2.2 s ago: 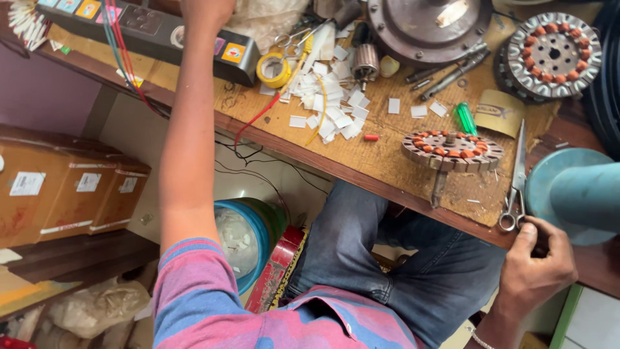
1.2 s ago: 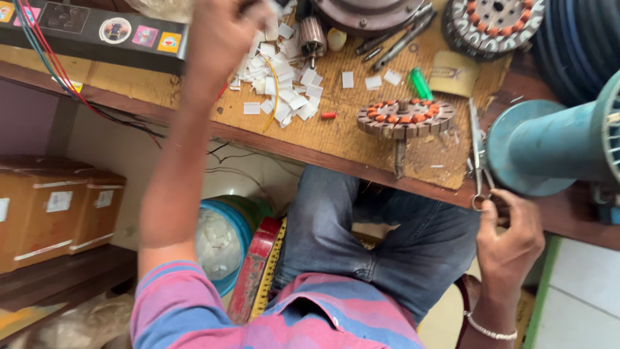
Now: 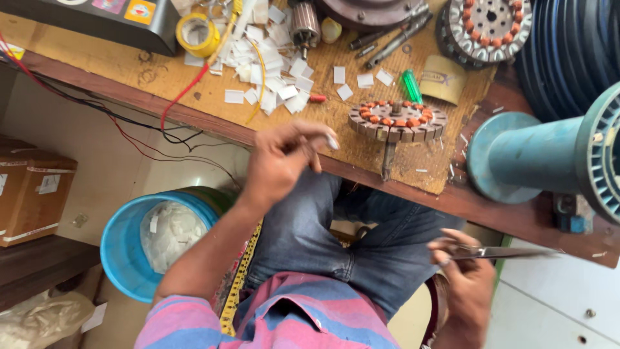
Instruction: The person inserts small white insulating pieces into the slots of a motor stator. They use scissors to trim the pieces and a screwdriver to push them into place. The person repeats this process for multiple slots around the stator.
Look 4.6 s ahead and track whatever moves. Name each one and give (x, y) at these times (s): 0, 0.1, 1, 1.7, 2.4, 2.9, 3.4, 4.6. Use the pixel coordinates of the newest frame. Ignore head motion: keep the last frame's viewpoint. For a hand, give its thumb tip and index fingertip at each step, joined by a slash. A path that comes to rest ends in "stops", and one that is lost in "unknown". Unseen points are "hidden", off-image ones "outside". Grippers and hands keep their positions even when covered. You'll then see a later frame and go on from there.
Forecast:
steel scissors: (489, 252) (450, 243) (368, 234) (456, 238) (462, 180) stops
small white insulating piece: (333, 142) (349, 170) (366, 208) (354, 207) (362, 220) (357, 214) (349, 214) (357, 209)
left hand: (327, 142)/(332, 133) (338, 169)/(345, 156) (365, 202)/(364, 204) (354, 208)/(356, 205) (355, 221)/(363, 214) (352, 215)/(351, 215) (342, 211)/(345, 209) (357, 212)/(358, 205)
right hand: (436, 253)/(446, 229) (399, 256)/(404, 234) (355, 288)/(344, 254) (410, 269)/(416, 242) (461, 210)/(462, 194) (360, 222)/(365, 209) (353, 227)/(361, 216) (364, 214)/(364, 208)

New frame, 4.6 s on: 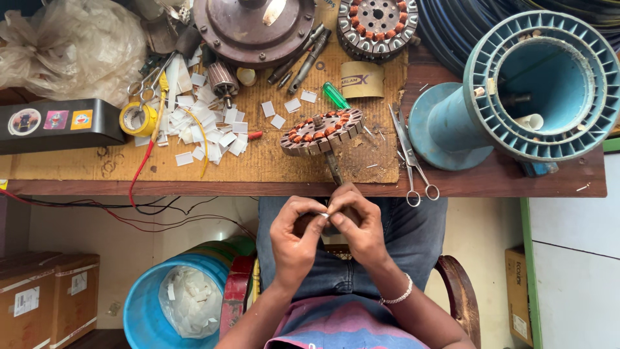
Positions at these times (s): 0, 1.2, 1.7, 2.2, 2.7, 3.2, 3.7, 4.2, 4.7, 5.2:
small white insulating piece: (325, 215) (316, 217) (306, 226) (302, 215) (305, 220) (309, 234) (304, 243) (302, 232) (412, 191) (384, 173)
copper-wound stator with shaft: (322, 132) (322, 132) (322, 132) (322, 132) (322, 132) (322, 132) (322, 132) (322, 132) (322, 132) (343, 124)
left hand: (326, 217)/(322, 211) (312, 222)/(314, 218) (304, 227)/(300, 224) (299, 215)/(296, 213) (300, 219)/(298, 215) (311, 245)/(307, 226) (307, 250)/(301, 238) (304, 232)/(301, 233) (343, 175)/(332, 123) (344, 137)/(338, 114)
right hand: (333, 217)/(333, 211) (321, 225)/(320, 218) (309, 228)/(313, 217) (304, 215)/(307, 209) (304, 227)/(308, 214) (314, 231)/(313, 227) (310, 241)/(310, 238) (309, 230)/(306, 231) (412, 197)/(413, 182) (388, 168)/(397, 164)

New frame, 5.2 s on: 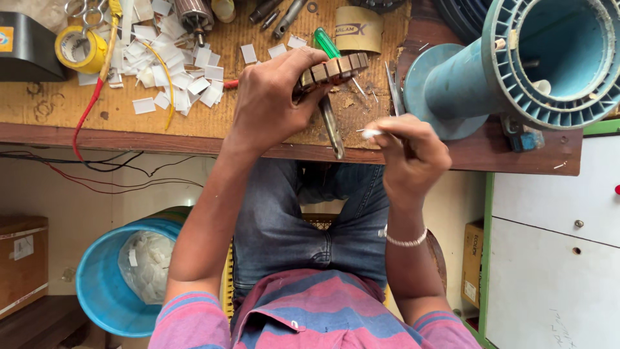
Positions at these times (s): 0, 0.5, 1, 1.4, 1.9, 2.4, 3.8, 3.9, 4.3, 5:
small white insulating piece: (370, 134) (337, 95) (327, 102) (346, 65) (343, 76) (343, 72) (350, 72) stops
copper-wound stator with shaft: (327, 73) (327, 65) (319, 50) (324, 62) (321, 64) (329, 60) (326, 58) (328, 58) (328, 57) (324, 61)
left hand: (327, 90)/(322, 59) (330, 84)/(329, 44) (322, 69)/(326, 37) (330, 75)/(330, 49) (333, 81)/(338, 34) (332, 78)/(331, 58) (339, 84)/(326, 56) (338, 85)/(327, 56) (338, 82)/(325, 51) (335, 85)/(322, 63)
right hand: (375, 129)/(385, 125) (342, 97)/(348, 93) (335, 101)/(339, 95) (352, 63)/(362, 63) (351, 72)/(356, 70) (354, 75)/(360, 66) (353, 71)/(363, 67) (356, 70)/(365, 67) (355, 68)/(362, 66) (356, 71)/(366, 70)

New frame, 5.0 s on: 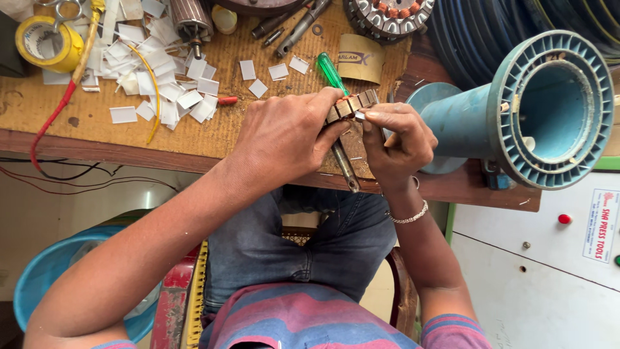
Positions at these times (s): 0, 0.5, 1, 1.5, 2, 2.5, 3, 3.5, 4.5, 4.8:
small white insulating piece: (359, 115) (350, 120) (350, 118) (350, 117) (344, 116) (341, 144) (339, 169) hidden hidden hidden
copper-wound stator with shaft: (344, 108) (339, 112) (340, 109) (341, 109) (339, 109) (336, 110) (335, 155) (335, 160) (328, 163) (327, 161)
left hand: (345, 126)/(333, 101) (345, 128)/(330, 103) (346, 126)/(329, 104) (345, 127)/(331, 101) (337, 130)/(330, 101) (332, 132)/(333, 101) (326, 177)/(343, 131) (345, 183)/(328, 153) (333, 190)/(322, 162) (337, 187)/(323, 167)
right hand: (364, 113)/(375, 116) (356, 119)/(359, 120) (356, 123)/(354, 117) (355, 120)/(351, 116) (357, 126)/(347, 119) (353, 124)/(342, 120) (334, 169)/(352, 133) (343, 180)/(355, 147) (335, 184)/(346, 166) (335, 178)/(344, 165)

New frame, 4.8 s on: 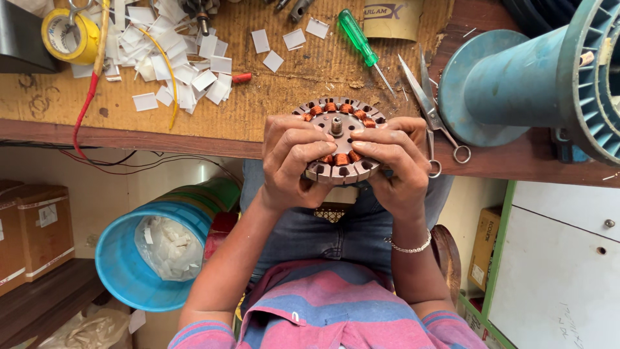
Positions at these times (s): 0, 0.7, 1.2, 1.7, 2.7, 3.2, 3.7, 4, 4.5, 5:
copper-wound stator with shaft: (338, 140) (339, 136) (343, 112) (336, 102) (354, 75) (338, 65) stops
green-handled screwdriver: (366, 51) (366, 51) (366, 51) (366, 51) (380, 38) (497, 112) (461, 110) (453, 115) (434, 116) (437, 118)
left hand: (350, 168)/(331, 147) (345, 155)/(332, 139) (323, 121)/(333, 108) (327, 124)/(325, 92) (350, 105)/(355, 53) (351, 98)/(332, 68) (354, 96)/(334, 63) (349, 97)/(334, 66) (351, 97)/(332, 67) (346, 94)/(352, 62)
right hand: (350, 158)/(358, 143) (350, 150)/(360, 136) (357, 131)/(365, 107) (420, 73)/(414, 57) (407, 45)/outside (505, 83)/(544, 57) (452, 63)/(550, 35) (441, 79)/(530, 50) (417, 86)/(493, 40) (394, 72)/(423, 55)

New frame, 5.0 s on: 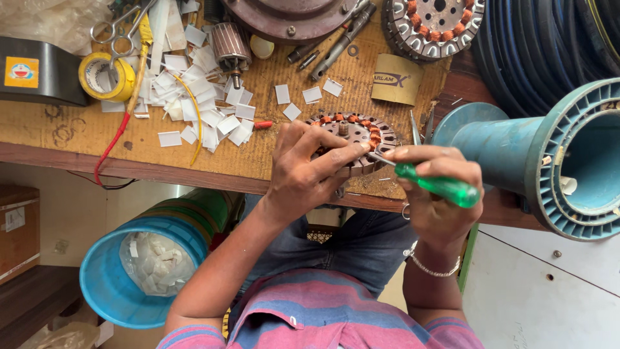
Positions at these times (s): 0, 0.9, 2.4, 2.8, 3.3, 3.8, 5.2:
copper-wound stator with shaft: (347, 142) (354, 139) (376, 152) (375, 147) (381, 142) (384, 142) (387, 143)
green-handled screwdriver: (424, 178) (452, 207) (491, 235) (484, 224) (476, 217) (474, 239) (488, 234)
left hand: (354, 165)/(363, 145) (342, 160)/(366, 138) (380, 164)/(399, 137) (374, 157)/(404, 133) (375, 145)/(401, 130) (381, 144)/(393, 132) (381, 147)/(405, 132)
right hand: (399, 165)/(425, 160) (424, 178)/(446, 166) (448, 174)/(472, 147) (444, 167)/(462, 146) (442, 167)/(464, 145) (443, 178)/(461, 157) (449, 173)/(473, 141)

